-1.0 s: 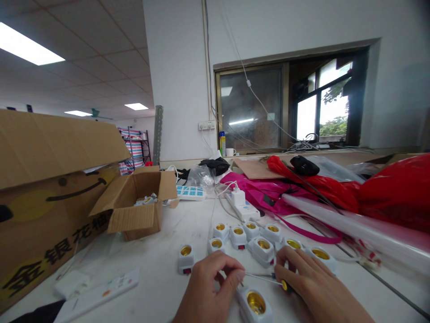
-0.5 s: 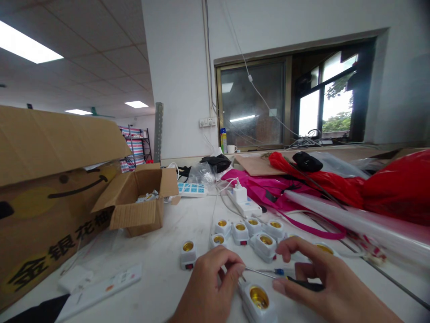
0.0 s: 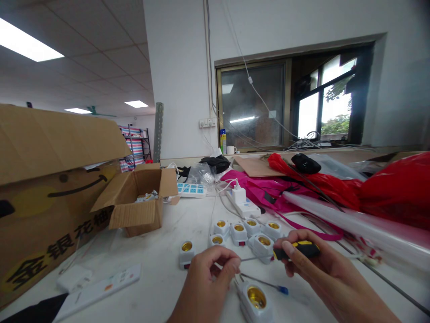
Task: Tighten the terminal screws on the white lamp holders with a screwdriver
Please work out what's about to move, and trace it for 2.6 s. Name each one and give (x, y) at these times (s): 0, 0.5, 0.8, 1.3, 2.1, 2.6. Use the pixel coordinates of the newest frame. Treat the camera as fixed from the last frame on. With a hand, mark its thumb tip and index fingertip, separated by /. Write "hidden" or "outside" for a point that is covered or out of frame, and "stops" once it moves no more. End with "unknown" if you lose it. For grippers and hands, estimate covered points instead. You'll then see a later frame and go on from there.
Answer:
small blue-handled screwdriver: (281, 289) (281, 316) (277, 318) stops
left hand: (238, 260)/(241, 266) (237, 254)/(237, 256) (241, 257)/(238, 253) (242, 259)/(239, 255) (245, 263)/(240, 257) (249, 265)/(242, 259)

